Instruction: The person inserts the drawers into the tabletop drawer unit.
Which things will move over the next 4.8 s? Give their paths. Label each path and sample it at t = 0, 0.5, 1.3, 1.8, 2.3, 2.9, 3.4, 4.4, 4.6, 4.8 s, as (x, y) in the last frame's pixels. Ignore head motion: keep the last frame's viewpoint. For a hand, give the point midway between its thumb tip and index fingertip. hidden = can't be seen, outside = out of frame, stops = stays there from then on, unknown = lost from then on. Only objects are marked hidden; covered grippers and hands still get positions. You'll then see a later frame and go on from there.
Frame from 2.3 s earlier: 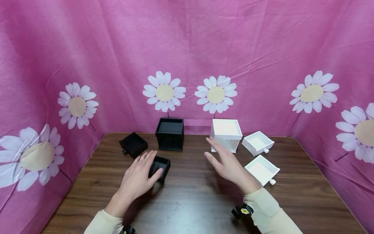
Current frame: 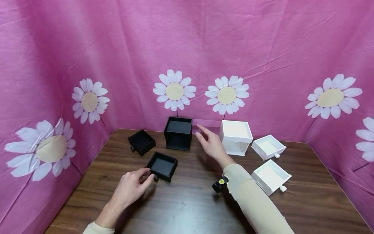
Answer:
small black drawer with knob: (162, 166) (162, 166) (162, 166) (162, 166) (162, 166) (162, 165) (163, 164) (169, 160) (171, 158) (173, 156)
left hand: (154, 175) (156, 178) (157, 177) (157, 178) (158, 179) (162, 180) (162, 177) (170, 172) (173, 169) (174, 168)
right hand: (200, 129) (198, 126) (194, 123) stops

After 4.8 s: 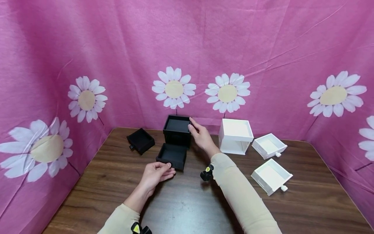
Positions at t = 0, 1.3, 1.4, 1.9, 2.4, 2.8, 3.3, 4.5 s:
small black drawer with knob: (172, 156) (175, 151) (175, 151) (175, 152) (175, 151) (176, 149) (176, 147) (177, 145)
left hand: (174, 168) (178, 162) (178, 162) (177, 163) (178, 161) (178, 160) (179, 157) (180, 153)

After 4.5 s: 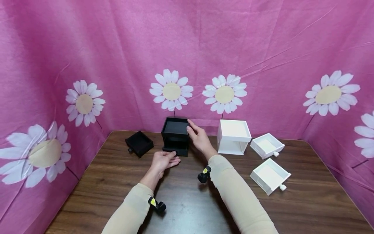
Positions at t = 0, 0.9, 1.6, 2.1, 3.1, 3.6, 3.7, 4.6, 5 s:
left hand: (179, 155) (179, 151) (179, 150) (170, 153) (150, 160) (139, 160) (137, 160) (130, 154) (130, 153)

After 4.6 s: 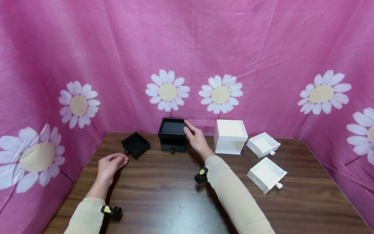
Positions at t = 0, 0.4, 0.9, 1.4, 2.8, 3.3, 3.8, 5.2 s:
small black drawer with knob: (136, 145) (136, 145) (136, 145) (137, 145) (135, 149) (139, 153) (144, 153) (164, 152)
left hand: (126, 156) (126, 155) (129, 153) (131, 153) (130, 158) (134, 161) (141, 164) (163, 165)

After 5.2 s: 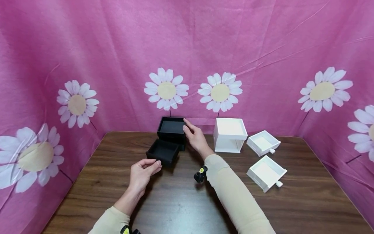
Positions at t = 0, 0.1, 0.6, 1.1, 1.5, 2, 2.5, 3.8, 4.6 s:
small black drawer with knob: (163, 151) (164, 151) (167, 150) (168, 148) (169, 147) (169, 147) (169, 147) (170, 144) (171, 142)
left hand: (162, 164) (164, 163) (168, 161) (170, 159) (171, 159) (171, 159) (171, 159) (173, 155) (174, 150)

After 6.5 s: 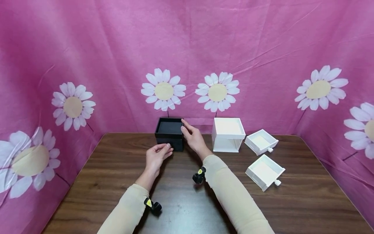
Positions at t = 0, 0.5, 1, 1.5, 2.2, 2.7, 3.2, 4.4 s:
left hand: (172, 146) (169, 147) (169, 149) (172, 150) (180, 149) (188, 149) (197, 148) (211, 140)
right hand: (184, 123) (184, 123) (186, 123) (190, 127) (199, 134) (207, 138) (216, 141) (242, 149)

